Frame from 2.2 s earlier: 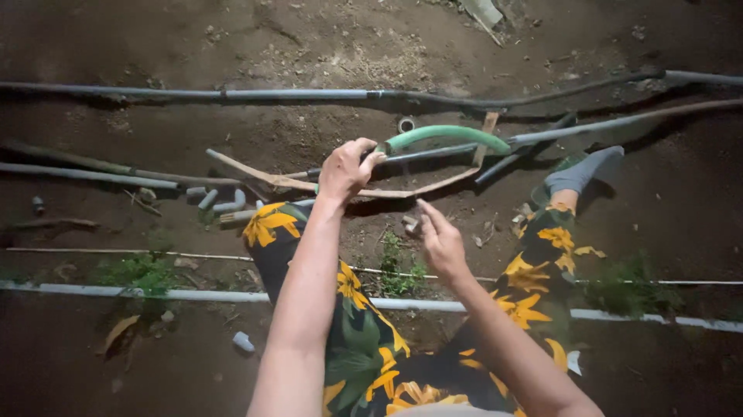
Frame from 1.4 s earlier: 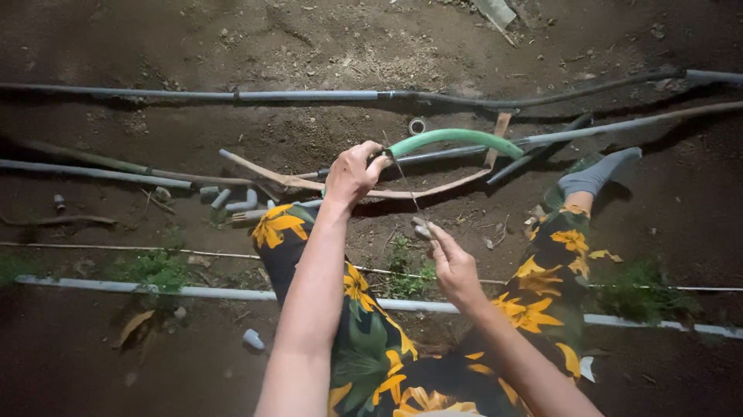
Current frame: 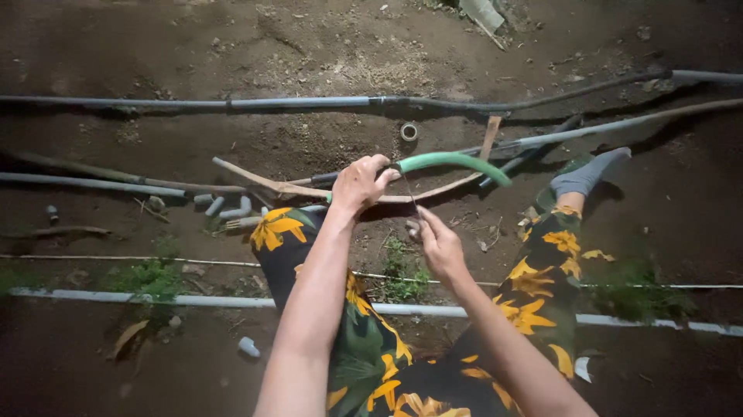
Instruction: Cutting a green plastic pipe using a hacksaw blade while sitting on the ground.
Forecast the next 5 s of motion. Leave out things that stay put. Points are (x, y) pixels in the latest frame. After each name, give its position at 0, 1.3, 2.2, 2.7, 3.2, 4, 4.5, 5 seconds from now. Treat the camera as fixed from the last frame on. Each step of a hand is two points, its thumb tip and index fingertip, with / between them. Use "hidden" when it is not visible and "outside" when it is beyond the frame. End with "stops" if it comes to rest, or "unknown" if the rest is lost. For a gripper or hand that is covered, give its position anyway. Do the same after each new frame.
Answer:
curved green plastic pipe: (432, 160) (434, 163) (431, 160) (430, 162) (426, 164) (431, 183) (441, 180) (440, 175)
thin dark hacksaw blade: (405, 180) (409, 184) (401, 167) (408, 191) (407, 196) (412, 173) (413, 168) (409, 165)
left hand: (394, 175)/(389, 165) (397, 177)/(393, 167) (394, 175)/(389, 168) (393, 178)/(388, 170) (391, 180)/(386, 171) (411, 198)/(402, 180) (413, 199)/(404, 181) (408, 195)/(402, 178)
right hand: (419, 228)/(412, 209) (427, 229)/(416, 210) (418, 227)/(411, 210) (424, 239)/(414, 218) (425, 250)/(416, 231) (430, 227)/(423, 212) (434, 223)/(430, 211) (430, 232)/(429, 216)

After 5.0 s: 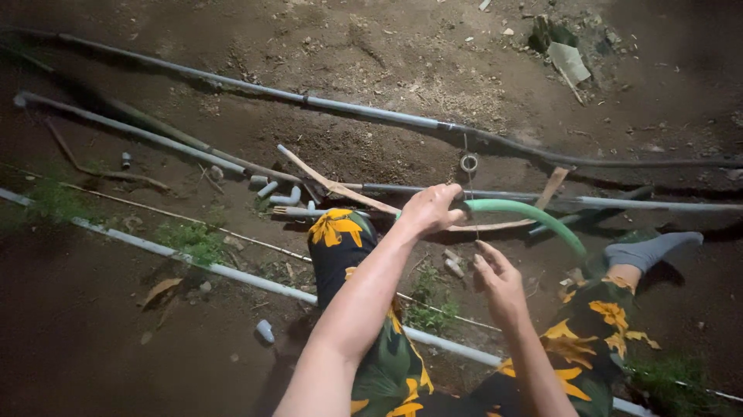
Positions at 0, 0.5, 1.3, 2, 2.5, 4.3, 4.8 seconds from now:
thin dark hacksaw blade: (470, 188) (483, 195) (477, 200) (481, 195) (467, 215) hidden hidden
left hand: (462, 217)/(458, 199) (464, 216)/(460, 199) (464, 214)/(458, 196) (463, 213)/(457, 195) (452, 219)/(448, 202) (453, 212)/(445, 195) (455, 211)/(443, 194)
right hand: (477, 259)/(478, 243) (490, 256)/(486, 242) (484, 258)/(479, 244) (485, 261)/(488, 241) (473, 276)/(475, 251) outside (728, 31)/(734, 30)

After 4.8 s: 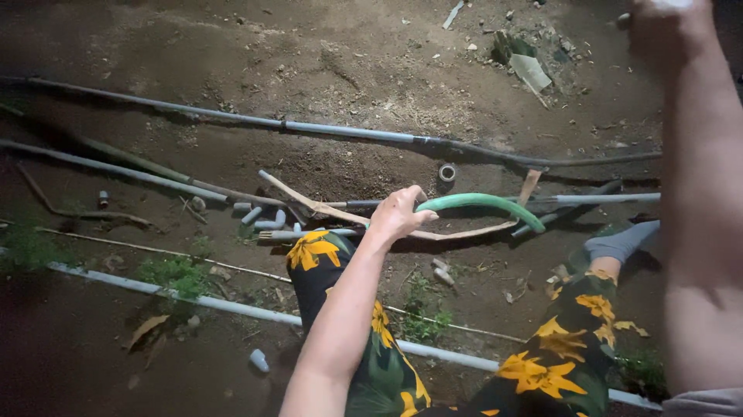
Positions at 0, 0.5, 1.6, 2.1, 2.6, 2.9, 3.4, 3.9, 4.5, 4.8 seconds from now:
thin dark hacksaw blade: hidden hidden (453, 231) (449, 235) (447, 220) (447, 224) (446, 226) (441, 204) (433, 192) (428, 189)
left hand: (432, 217)/(420, 202) (430, 216)/(419, 202) (430, 210)/(423, 197) (428, 208)/(423, 197) (433, 212)/(426, 201) (430, 212)/(424, 201) (430, 212)/(423, 202) (431, 213)/(423, 203) (424, 208)/(415, 197) (421, 207)/(414, 197)
right hand: (661, 29)/(667, 28) (668, 1)/outside (469, 286)/(466, 268) (464, 293)/(462, 274) (459, 274)/(455, 254) (458, 283)/(454, 262) (459, 279)/(454, 258) (456, 264)/(452, 247) (443, 256)/(439, 239) (442, 251)/(437, 232)

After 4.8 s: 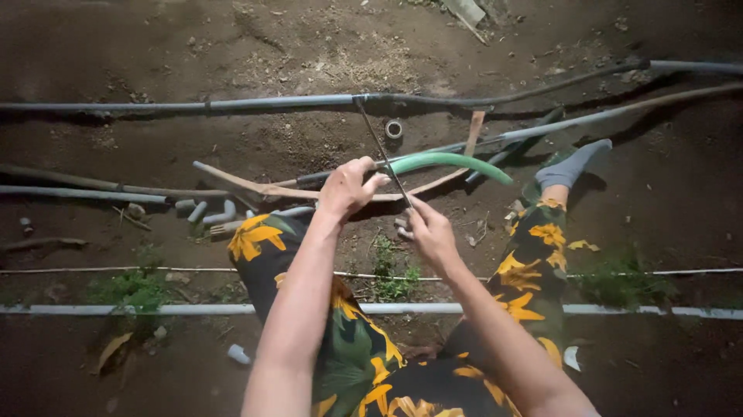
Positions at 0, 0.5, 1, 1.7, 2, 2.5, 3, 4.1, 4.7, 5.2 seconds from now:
curved green plastic pipe: (420, 160) (416, 156) (418, 155) (412, 149) (411, 143) (412, 145) (411, 143) (429, 136) (429, 143) (430, 145)
thin dark hacksaw blade: (384, 159) (380, 151) (384, 159) (386, 171) (385, 175) (392, 190) (391, 192) (400, 199) (400, 196) (393, 180)
right hand: (407, 219)/(400, 201) (400, 216)/(396, 199) (402, 223)/(397, 204) (406, 232)/(400, 213) (406, 231)/(402, 212) (406, 239)/(401, 219) (408, 244)/(404, 225) (429, 263)/(423, 241) (419, 247)/(413, 227) (414, 237)/(408, 214)

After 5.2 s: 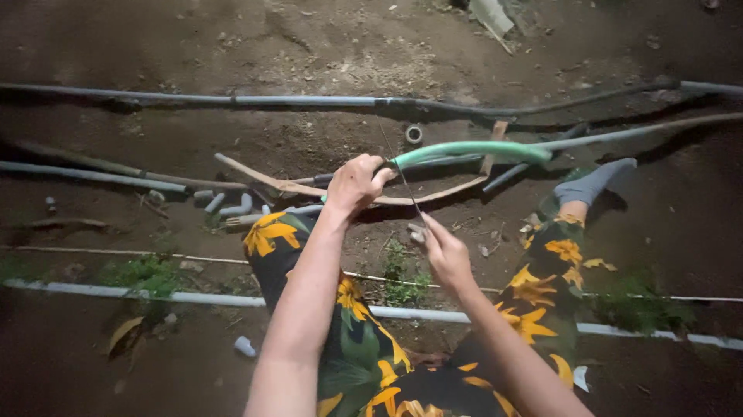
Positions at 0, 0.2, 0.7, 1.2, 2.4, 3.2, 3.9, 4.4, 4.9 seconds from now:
curved green plastic pipe: (443, 149) (443, 157) (441, 151) (436, 147) (441, 176) (437, 163) (443, 159) (439, 152) (444, 160)
thin dark hacksaw blade: (405, 183) (403, 183) (406, 198) (407, 201) (408, 174) (397, 156) (416, 198) (407, 173) (409, 164)
right hand: (424, 241)/(418, 218) (417, 231)/(411, 209) (420, 244)/(415, 223) (421, 249)/(416, 230) (418, 234)/(415, 216) (414, 219)/(410, 202) (426, 245)/(420, 225) (425, 234)/(421, 216) (424, 229)/(419, 210)

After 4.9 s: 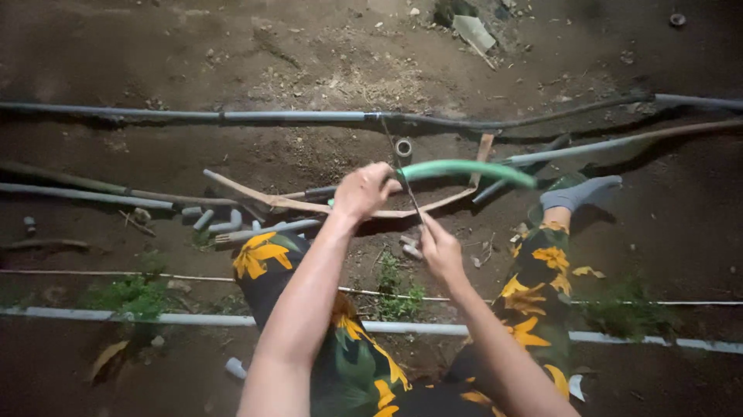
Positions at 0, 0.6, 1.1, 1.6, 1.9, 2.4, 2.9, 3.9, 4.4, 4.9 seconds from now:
curved green plastic pipe: (438, 168) (433, 176) (434, 175) (437, 176) (443, 186) (438, 180) (432, 175) (447, 171) (447, 182) (436, 174)
thin dark hacksaw blade: (403, 173) (400, 171) (403, 178) (415, 203) (410, 172) (411, 195) (410, 211) (415, 203) (407, 172) (395, 174)
left hand: (391, 184)/(387, 175) (389, 188)/(387, 178) (392, 189)/(389, 179) (399, 190)/(395, 182) (404, 196)/(398, 187) (398, 197)/(395, 185) (394, 191)/(392, 181) (398, 194)/(395, 183) (398, 196)/(396, 184) (390, 194)/(390, 181)
right hand: (419, 235)/(414, 217) (416, 237)/(411, 218) (418, 240)/(413, 222) (426, 255)/(423, 237) (427, 235)/(425, 219) (425, 248)/(421, 228) (422, 257)/(418, 237) (426, 247)/(423, 228) (423, 236)/(419, 215) (416, 229)/(411, 211)

